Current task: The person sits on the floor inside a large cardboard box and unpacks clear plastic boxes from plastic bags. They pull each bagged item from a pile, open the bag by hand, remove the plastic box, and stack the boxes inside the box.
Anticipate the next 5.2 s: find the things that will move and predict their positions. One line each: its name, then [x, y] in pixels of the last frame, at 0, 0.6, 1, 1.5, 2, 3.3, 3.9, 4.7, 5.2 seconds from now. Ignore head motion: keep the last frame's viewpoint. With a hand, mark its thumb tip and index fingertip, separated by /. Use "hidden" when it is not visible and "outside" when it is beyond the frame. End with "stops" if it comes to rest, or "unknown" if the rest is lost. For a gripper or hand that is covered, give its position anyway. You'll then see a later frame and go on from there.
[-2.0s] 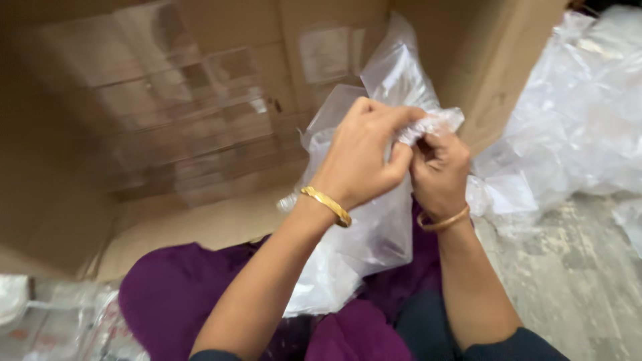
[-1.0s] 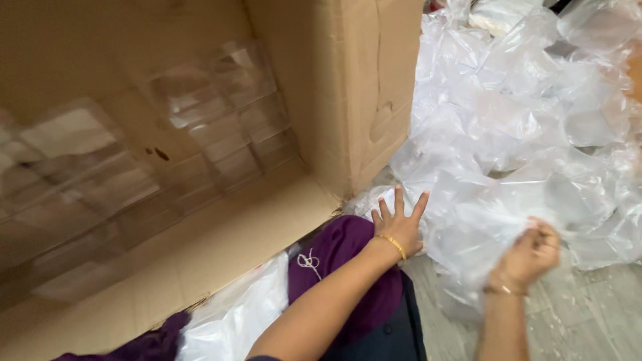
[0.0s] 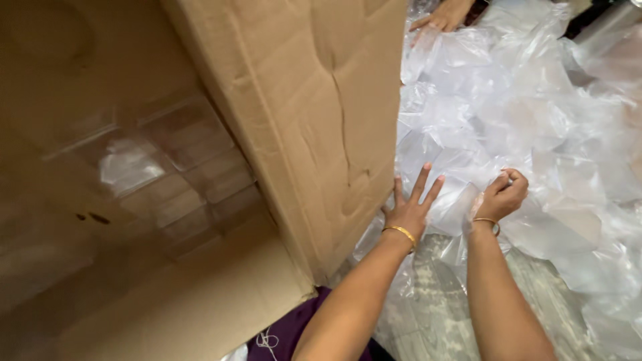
bunch of clear boxes in plastic bags: [466, 196] [435, 194] hidden hidden hidden hidden hidden hidden hidden
clear plastic bag: hidden hidden hidden hidden hidden [263, 314] [183, 267] [224, 229] [240, 224]
left hand: [412, 215]/[441, 177] [343, 222]/[359, 207] [121, 266]/[108, 241] [164, 262]/[130, 234] [159, 262]/[115, 239] [260, 254]/[263, 246] [162, 202]/[168, 180] [139, 245]/[146, 237] [182, 247]/[164, 246]
right hand: [505, 172]/[506, 169] [425, 119]/[446, 92] [262, 177]/[255, 156] [290, 207]/[291, 184] [286, 211]/[290, 192] [277, 198]/[276, 208] [219, 206]/[178, 166] [258, 171]/[260, 166] [274, 194]/[279, 180]

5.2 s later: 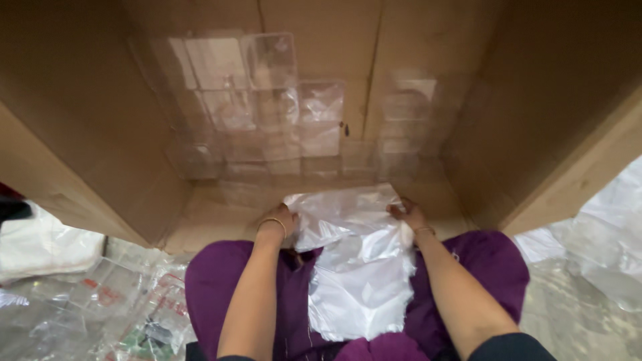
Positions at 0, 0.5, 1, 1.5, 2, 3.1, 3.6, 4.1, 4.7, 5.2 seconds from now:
clear plastic bag: [346, 216] [348, 223] [349, 209] [374, 168] [370, 176] [402, 172] [411, 174] [397, 212] [395, 128] [410, 149]
clear plastic box: [407, 98] [407, 98] [407, 98] [407, 98] [407, 98] [407, 98] [407, 98] [407, 98] [401, 104] [405, 143]
left hand: [299, 212]/[284, 206] [313, 220]/[309, 211] [308, 193]/[297, 176] [349, 187]/[354, 160] [345, 195]/[342, 180] [350, 183]/[352, 182] [362, 169]/[369, 165] [346, 170]/[352, 174] [368, 100]/[362, 88] [359, 140]/[359, 131]
right hand: [384, 204]/[389, 195] [389, 210]/[389, 209] [375, 183]/[384, 168] [373, 193]/[380, 190] [386, 201]/[383, 202] [411, 197]/[405, 190] [429, 185]/[426, 177] [420, 186]/[408, 200] [410, 102]/[408, 92] [435, 151]/[428, 137]

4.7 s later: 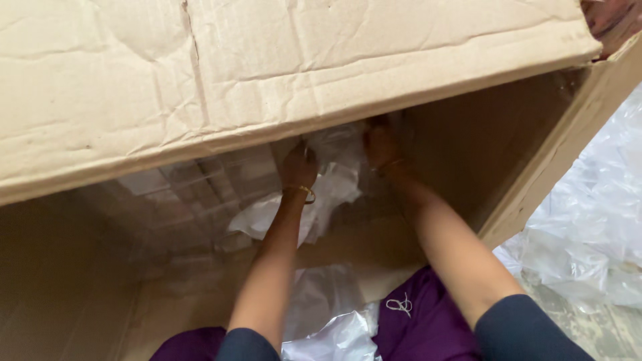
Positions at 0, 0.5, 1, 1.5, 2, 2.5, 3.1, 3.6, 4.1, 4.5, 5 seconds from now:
clear plastic bag: [336, 175] [347, 206] [378, 310] outside [349, 312] [410, 264] [535, 252] [526, 262] [526, 262] hidden hidden
clear plastic box: [341, 145] [347, 191] [365, 280] [348, 306] [356, 300] [412, 268] [532, 249] [532, 256] [532, 256] hidden hidden
clear plastic bag: hidden hidden hidden hidden hidden [329, 282] [342, 306] [326, 292] [316, 290] [320, 279] [333, 251]
left hand: [316, 137]/[308, 126] [314, 179]/[312, 169] [329, 245]/[331, 232] [317, 237]/[316, 250] [346, 257]/[350, 251] [298, 231]/[319, 238] [321, 243]/[335, 258] [304, 236]/[319, 244] [288, 236]/[307, 243] [281, 229]/[302, 235] [310, 206]/[328, 213]
right hand: [357, 130]/[353, 121] [388, 173]/[380, 161] [394, 229]/[378, 229] [395, 234]/[355, 242] [385, 240]/[362, 250] [466, 246]/[447, 243] [533, 266]/[531, 262] [363, 292]/[347, 249] [361, 264]/[346, 247] [359, 301]/[343, 281] [328, 248]/[320, 201]

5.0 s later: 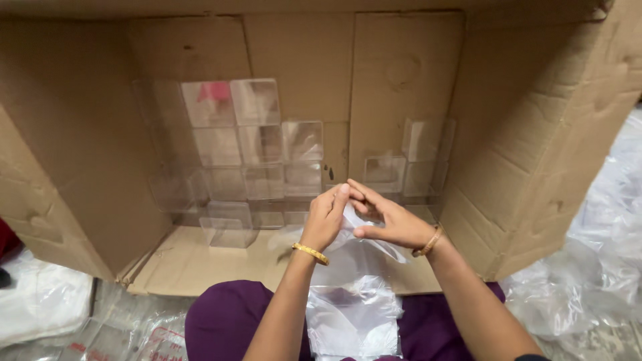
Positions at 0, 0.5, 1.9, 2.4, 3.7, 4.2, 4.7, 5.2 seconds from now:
clear plastic bag: [361, 233] [357, 231] [363, 218] [368, 218] [386, 224] [388, 240] [384, 246] [387, 208]
left hand: [345, 186]/[359, 196] [336, 191]/[341, 179] [341, 235]/[338, 190] [360, 201]/[359, 190] [373, 189]/[379, 186] [382, 200]/[385, 215] [357, 190]/[368, 207] [375, 162]/[367, 152]
right hand: [358, 229]/[353, 184] [352, 229]/[351, 227] [361, 222]/[351, 215] [377, 214]/[367, 210] [406, 211]/[404, 193] [423, 197]/[417, 196] [438, 222]/[422, 237] [431, 153]/[430, 145]

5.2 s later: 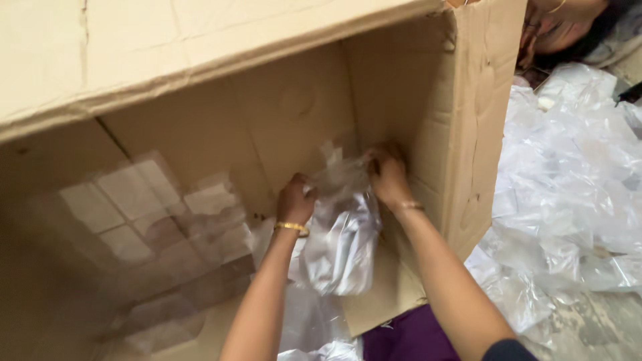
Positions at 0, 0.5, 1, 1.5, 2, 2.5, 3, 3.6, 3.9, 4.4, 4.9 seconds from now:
clear plastic bag: [341, 231] [341, 200] [363, 256] [341, 262] [325, 293] [363, 245] [360, 242] [360, 242] [360, 242] hidden hidden
clear plastic box: [341, 160] [343, 157] [366, 241] [334, 260] [320, 281] [355, 250] [339, 248] [339, 248] [339, 248] hidden hidden
clear plastic bag: hidden hidden hidden hidden hidden [295, 273] [309, 281] [310, 285] [313, 279] [321, 268] [327, 253]
left hand: [319, 186]/[310, 177] [325, 161]/[315, 155] [337, 223]/[339, 207] [302, 221]/[294, 217] [307, 230]/[305, 225] [267, 232]/[293, 238] [292, 242]/[302, 238] [298, 251]/[299, 251] [294, 251]/[299, 265] [289, 228]/[294, 238] [298, 225]/[296, 230]
right hand: [371, 164]/[369, 156] [363, 152]/[359, 142] [403, 211]/[395, 193] [374, 220]/[352, 220] [342, 250]/[332, 251] [370, 226]/[381, 212] [327, 244]/[320, 238] [325, 252]/[313, 248] [344, 245]/[339, 250] [353, 215]/[342, 200] [385, 207]/[377, 208]

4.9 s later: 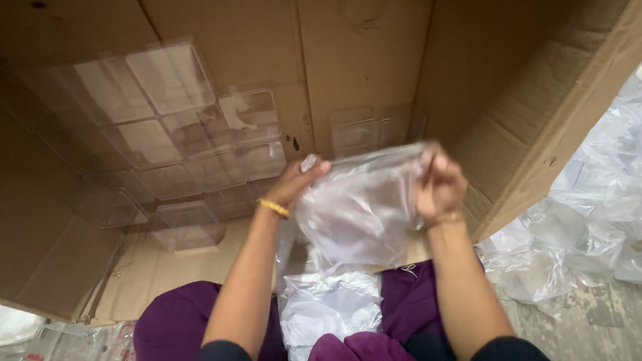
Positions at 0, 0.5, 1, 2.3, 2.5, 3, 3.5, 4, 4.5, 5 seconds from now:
clear plastic bag: [359, 206] [351, 180] [347, 186] [364, 210] [423, 185] [420, 197] stops
clear plastic box: [355, 132] [349, 134] [355, 161] [375, 205] [423, 184] stops
clear plastic bag: hidden hidden hidden hidden [334, 234] [341, 241] [320, 243] [311, 246] [289, 252] [215, 244]
left hand: [328, 168]/[324, 173] [333, 125]/[322, 120] [334, 130]/[338, 132] [333, 183]/[333, 172] [313, 177]/[324, 179] [329, 172]/[348, 188] [303, 186]/[311, 178] [288, 202]/[295, 203] [235, 215]/[259, 219] [160, 225]/[156, 227]
right hand: [436, 168]/[426, 167] [377, 134]/[370, 113] [375, 146]/[373, 140] [423, 184]/[391, 183] [469, 192]/[449, 183] [380, 211]/[402, 170] [335, 193]/[325, 189] [320, 196]/[315, 193] [320, 208]/[322, 225] [224, 198]/[216, 193]

